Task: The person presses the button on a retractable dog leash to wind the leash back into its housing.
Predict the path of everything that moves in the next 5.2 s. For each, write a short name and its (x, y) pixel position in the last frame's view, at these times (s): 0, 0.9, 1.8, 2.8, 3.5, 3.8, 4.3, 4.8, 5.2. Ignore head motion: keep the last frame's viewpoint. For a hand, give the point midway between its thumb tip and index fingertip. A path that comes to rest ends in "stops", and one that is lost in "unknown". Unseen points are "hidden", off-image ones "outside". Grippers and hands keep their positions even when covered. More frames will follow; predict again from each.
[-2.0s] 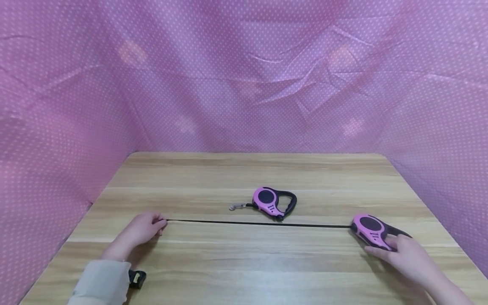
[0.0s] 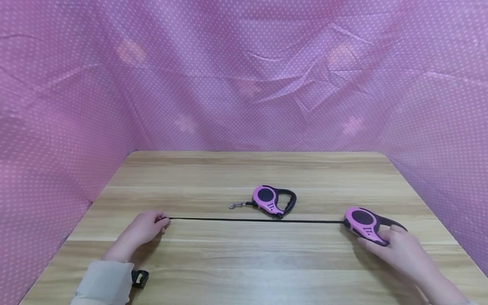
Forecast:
pink and black retractable dog leash: (368, 225) (359, 224) (351, 222) (341, 222) (335, 221) (333, 221) (331, 221) (328, 221) (326, 221)
left hand: (165, 223) (168, 222) (172, 221) (176, 220) (177, 220) (178, 221) stops
right hand: (368, 246) (359, 244) (352, 242) (343, 242) (336, 241) (334, 241) (331, 241) (328, 240) (326, 239)

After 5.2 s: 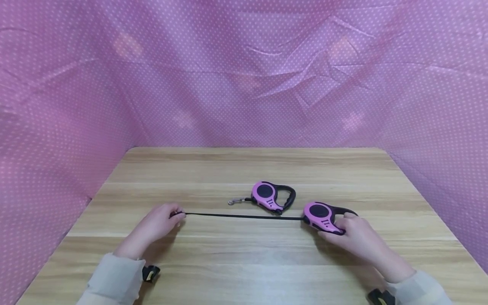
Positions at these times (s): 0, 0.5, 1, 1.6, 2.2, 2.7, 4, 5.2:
pink and black retractable dog leash: (325, 218) (322, 217) (319, 217) (317, 216) (315, 217) (313, 215) (309, 216) (306, 218)
left hand: (181, 218) (182, 220) (185, 219) (186, 219) (191, 219) (191, 218) (195, 218) (200, 220)
right hand: (325, 236) (322, 236) (320, 236) (318, 235) (316, 235) (314, 235) (310, 235) (307, 237)

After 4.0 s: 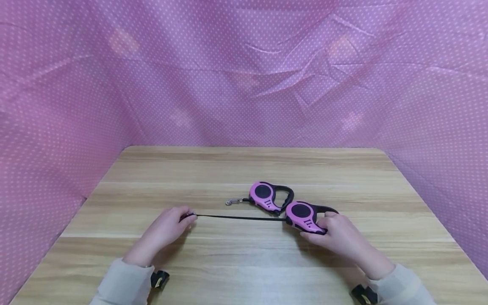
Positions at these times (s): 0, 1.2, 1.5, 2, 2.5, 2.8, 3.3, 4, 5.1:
pink and black retractable dog leash: (307, 217) (304, 219) (302, 219) (300, 220) (299, 220) (299, 220) (297, 219) (296, 219) (291, 219)
left hand: (192, 219) (196, 220) (198, 221) (202, 222) (205, 222) (208, 222) (212, 223) (215, 224) (224, 224)
right hand: (308, 236) (305, 238) (303, 238) (301, 239) (300, 239) (300, 238) (298, 239) (298, 239) (292, 239)

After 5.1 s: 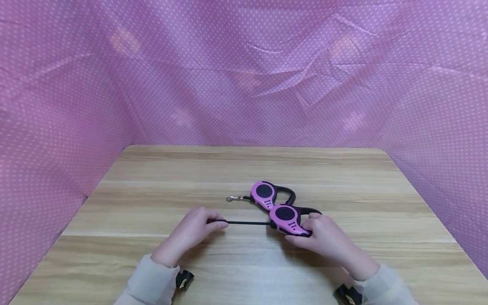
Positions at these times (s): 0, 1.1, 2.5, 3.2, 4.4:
pink and black retractable dog leash: (291, 219) (280, 221) (261, 216) (258, 219) (257, 223)
left hand: (225, 224) (234, 228) (232, 224) (220, 225) (218, 233)
right hand: (293, 239) (283, 241) (264, 235) (260, 240) (262, 243)

